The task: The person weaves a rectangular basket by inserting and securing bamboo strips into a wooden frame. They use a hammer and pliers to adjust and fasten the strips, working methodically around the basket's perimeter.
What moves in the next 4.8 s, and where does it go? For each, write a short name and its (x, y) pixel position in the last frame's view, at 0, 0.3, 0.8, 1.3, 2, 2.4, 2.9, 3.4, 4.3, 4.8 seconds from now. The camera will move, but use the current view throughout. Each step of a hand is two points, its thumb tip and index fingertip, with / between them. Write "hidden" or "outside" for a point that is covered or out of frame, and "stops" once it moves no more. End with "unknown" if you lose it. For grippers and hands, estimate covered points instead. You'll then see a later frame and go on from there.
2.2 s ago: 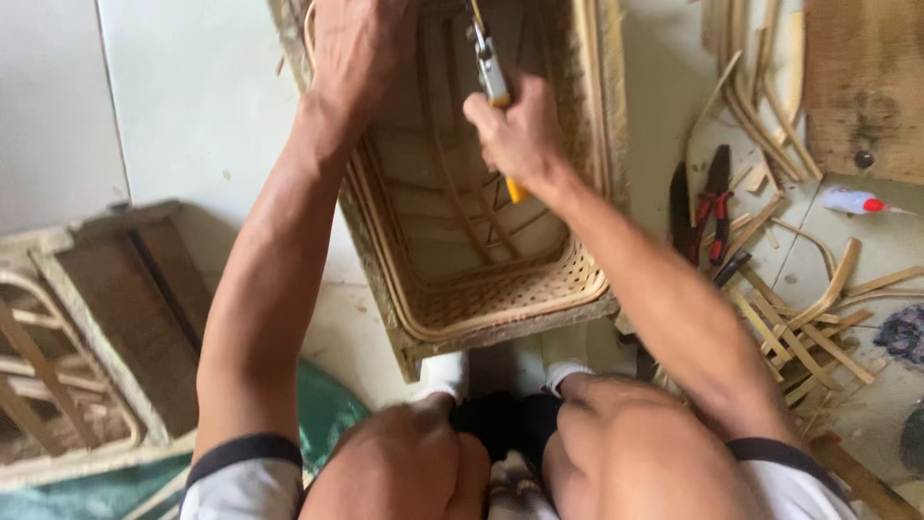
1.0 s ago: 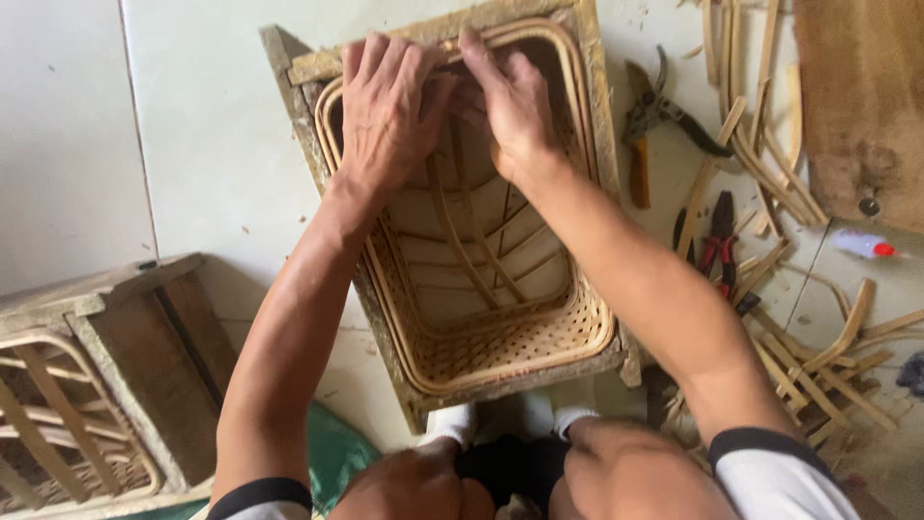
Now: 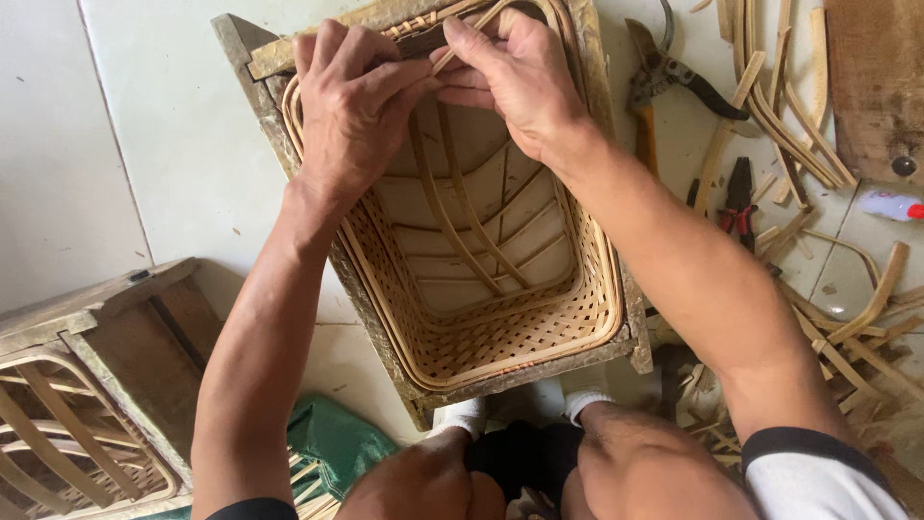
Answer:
left hand: (427, 83)/(427, 69) (435, 79)/(426, 67) (422, 42)/(416, 50) (405, 107)/(395, 124) (493, 480)/(476, 505) (485, 490)/(467, 509) (484, 499)/(469, 511) (373, 98)/(364, 106) (371, 91)/(365, 93) unknown
right hand: (457, 27)/(452, 36) (452, 19)/(446, 23) (549, 59)/(559, 42) (613, 226)/(609, 232) (635, 302)/(638, 294) (749, 254)/(743, 236) (482, 380)/(477, 367) (675, 185)/(671, 174) (737, 202)/(753, 187) (708, 373)/(705, 380)

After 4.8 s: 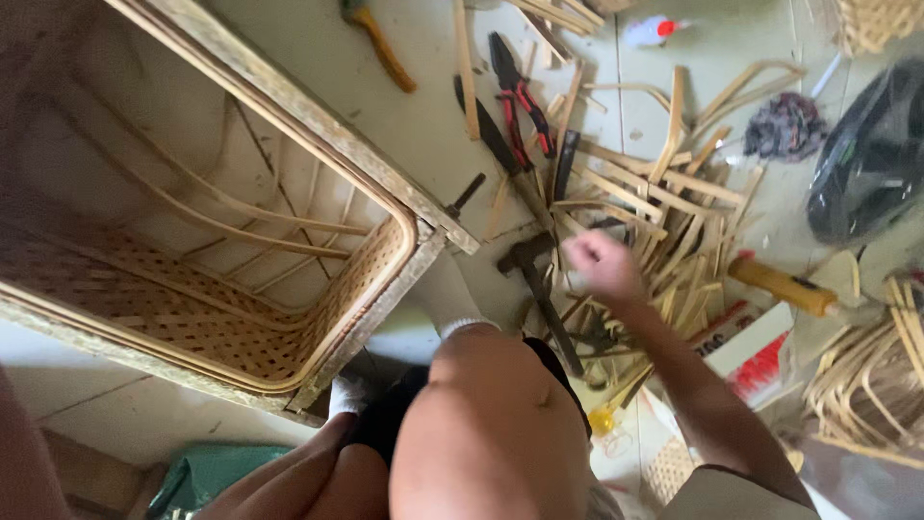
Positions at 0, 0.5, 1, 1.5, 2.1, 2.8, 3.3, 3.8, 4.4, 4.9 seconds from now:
ball-peen hammer: (543, 296) (588, 258) (413, 187) (385, 229) (347, 298) (485, 263) (499, 182) (433, 117) outside outside
right hand: (563, 247)/(565, 254) (577, 277)/(580, 261) (428, 212)/(410, 160) (398, 246)/(382, 209) (352, 305)/(341, 279) (495, 270)/(450, 241) (487, 191)/(486, 174) (414, 131)/(431, 117) outside outside

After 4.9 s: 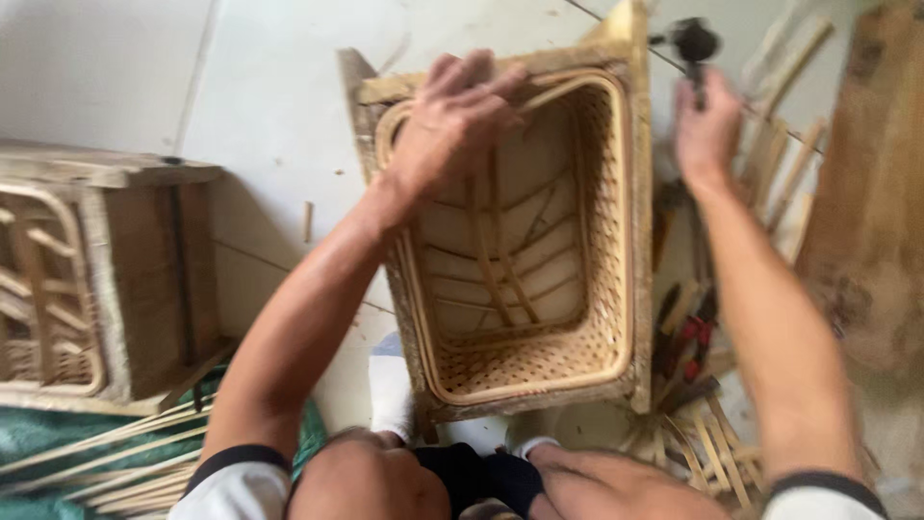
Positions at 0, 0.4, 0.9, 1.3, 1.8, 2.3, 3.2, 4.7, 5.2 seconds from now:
woven bamboo basket in wooden frame: (505, 238) (505, 238) (486, 246) (494, 246) stops
ball-peen hammer: (699, 94) (667, 113) (664, 168) stops
left hand: (513, 122)/(508, 115) (501, 115)/(503, 115) (476, 127)/(473, 125) (483, 133)/(470, 125) (473, 143)/(459, 134) (469, 126)/(458, 122) (462, 121)/(464, 94) (446, 114)/(461, 96) unknown
right hand: (683, 66)/(680, 62) (645, 111)/(655, 96) (490, 314)/(486, 288) (391, 274)/(383, 260) (377, 281)/(367, 252) (386, 271)/(360, 243) (585, 222)/(551, 193) unknown

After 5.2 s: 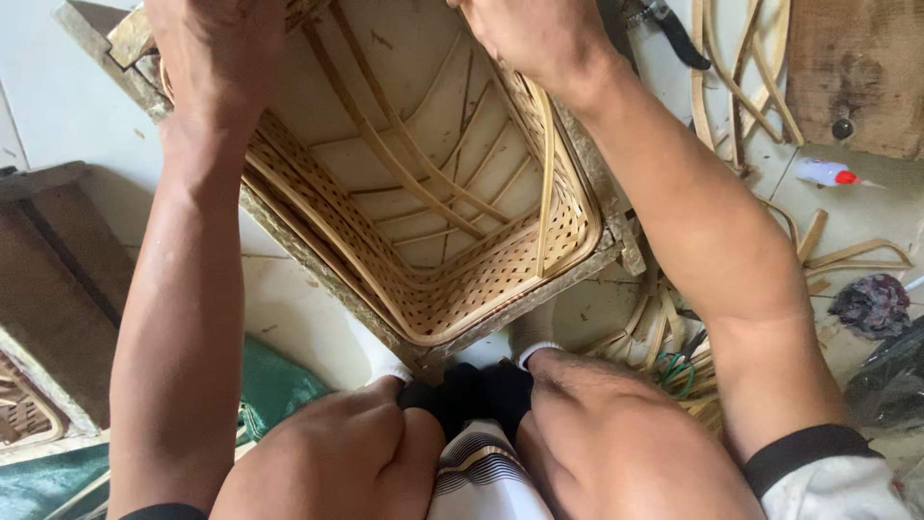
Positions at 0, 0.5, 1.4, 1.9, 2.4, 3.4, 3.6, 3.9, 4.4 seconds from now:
woven bamboo basket in wooden frame: (397, 144) (397, 144) (397, 144) (403, 138) (408, 158) (448, 174) (438, 170) (426, 179) (407, 182)
ball-peen hammer: (618, 29) (618, 29) (618, 29) (655, 43) (687, 55) (311, 247) (315, 240) (365, 139) (347, 167)
curved bamboo strip: (547, 123) (538, 117) (501, 112) (393, 129) stops
right hand: outside/(464, 20) outside/(443, 0) outside unknown

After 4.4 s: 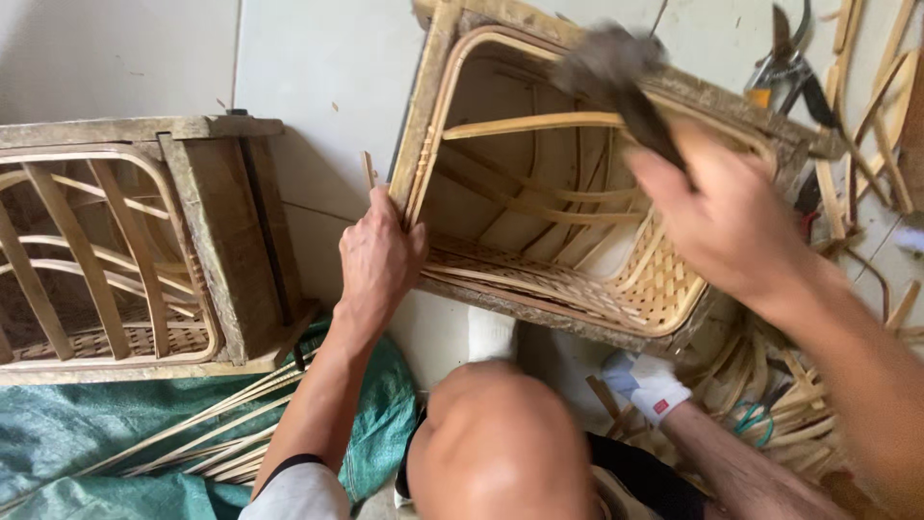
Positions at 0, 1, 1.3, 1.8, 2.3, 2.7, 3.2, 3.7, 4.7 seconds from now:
woven bamboo basket in wooden frame: (585, 181) (567, 204) (594, 197) stops
ball-peen hammer: (653, 133) (854, 356) (755, 344) (765, 336) (777, 325) stops
red and black pliers: (795, 230) (795, 230) (795, 230) (795, 230) (795, 230) (795, 230) (795, 241) (914, 308) (479, 268)
left hand: (420, 225)/(390, 213) (537, 349)/(562, 306) (597, 328)/(593, 315) (455, 324)/(453, 333) (392, 287)/(399, 312) (363, 292)/(372, 307) (370, 287)/(374, 309) (434, 273)/(435, 293) (466, 279)/(458, 304)
right hand: (645, 170)/(633, 147) (750, 345)/(744, 327) (695, 343)/(704, 333) (659, 335)/(676, 314) (732, 310)/(738, 305) (769, 272)/(768, 262) (763, 242)/(781, 245) (869, 307)/(856, 297) (533, 286)/(522, 257)

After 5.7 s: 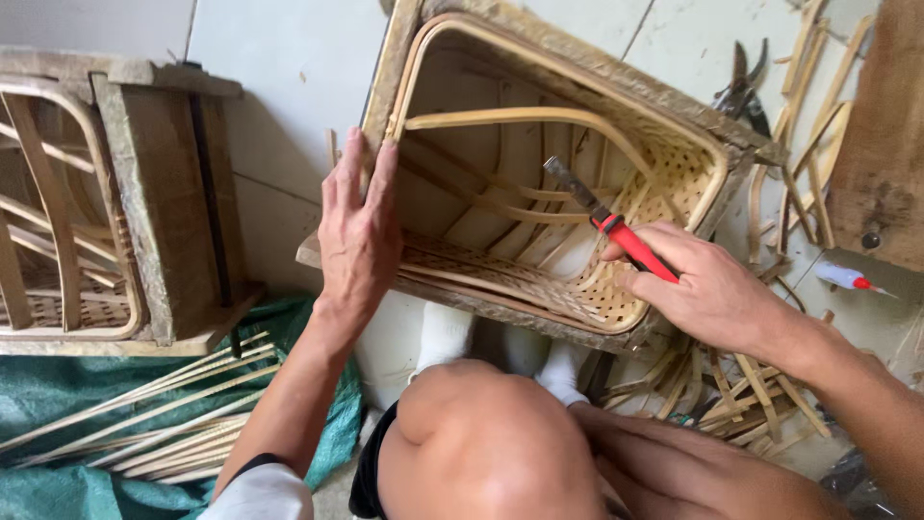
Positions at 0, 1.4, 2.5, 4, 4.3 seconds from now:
woven bamboo basket in wooden frame: (549, 173) (525, 187) (539, 179) (511, 198) (511, 198)
red and black pliers: (606, 221) (857, 190) (518, 68) (741, 316) (697, 294)
curved bamboo strip: (577, 116) (577, 116) (577, 116) (569, 138) (598, 147)
left hand: (375, 205)/(389, 146) (405, 178)/(340, 114) (454, 166)/(346, 60) (493, 133)/(509, 119) (495, 144)/(512, 131)
right hand: (625, 277)/(613, 249) (810, 235)/(902, 197) (518, 121)/(541, 36) (701, 334)/(768, 317) (676, 314)/(717, 288)

